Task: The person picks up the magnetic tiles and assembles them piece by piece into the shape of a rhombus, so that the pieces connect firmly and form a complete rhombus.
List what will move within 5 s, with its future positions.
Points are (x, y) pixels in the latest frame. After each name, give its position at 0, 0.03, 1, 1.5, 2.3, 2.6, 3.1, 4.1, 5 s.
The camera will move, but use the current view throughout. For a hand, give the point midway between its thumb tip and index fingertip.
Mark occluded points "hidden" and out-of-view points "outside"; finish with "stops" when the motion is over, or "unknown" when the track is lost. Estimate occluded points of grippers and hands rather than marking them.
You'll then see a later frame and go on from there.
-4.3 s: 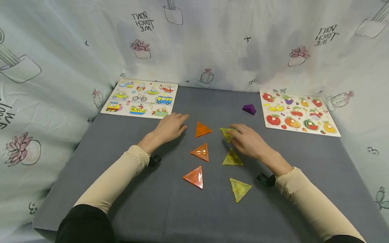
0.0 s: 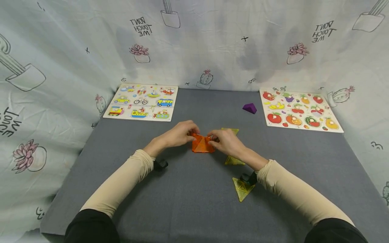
orange triangular magnetic tile: (202, 146) (203, 146) (197, 143) stops
yellow triangular magnetic tile: (231, 132) (231, 132) (231, 132) (230, 133) (247, 133) (249, 133) (253, 137) (248, 141) (252, 144)
yellow triangular magnetic tile: (234, 161) (234, 161) (234, 161) (234, 161) (236, 153) (235, 151) (236, 150) (237, 146) (243, 148)
yellow triangular magnetic tile: (243, 188) (243, 188) (243, 188) (243, 188) (243, 188) (243, 188) (243, 188) (244, 189) (226, 151)
left hand: (196, 138) (197, 138) (196, 136) (221, 143) (228, 157) (227, 154) (228, 154) (241, 189) (223, 152)
right hand: (206, 141) (205, 141) (201, 139) (232, 129) (246, 141) (247, 137) (250, 134) (245, 138) (251, 139)

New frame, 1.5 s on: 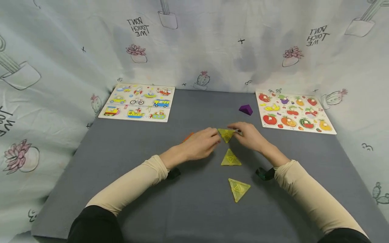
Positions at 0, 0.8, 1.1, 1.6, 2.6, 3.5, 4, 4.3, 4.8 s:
yellow triangular magnetic tile: (226, 134) (243, 134) (244, 134) (248, 139) (243, 143) (247, 145) (245, 146) stops
yellow triangular magnetic tile: (230, 159) (232, 154) (231, 151) (232, 150) (234, 147) (239, 149) (238, 151) stops
yellow triangular magnetic tile: (238, 188) (238, 188) (238, 188) (238, 188) (240, 189) (223, 152) (228, 150) stops
left hand: (217, 144) (224, 158) (224, 155) (224, 155) (236, 190) (219, 153) (221, 150) (219, 148) (224, 143)
right hand: (228, 131) (242, 142) (243, 138) (246, 135) (241, 139) (247, 140) (243, 142) (242, 142) (240, 144)

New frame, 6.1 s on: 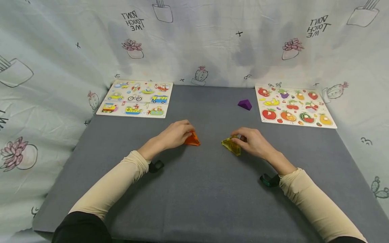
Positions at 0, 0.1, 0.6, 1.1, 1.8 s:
orange triangular magnetic tile: (192, 141) (193, 142) (191, 145) (200, 147) (208, 148)
yellow triangular magnetic tile: (232, 146) (232, 146) (231, 145) (226, 147) (221, 148)
left hand: (192, 134) (192, 135) (189, 139) (198, 146) (207, 146)
right hand: (231, 139) (231, 139) (236, 141) (229, 147) (223, 148)

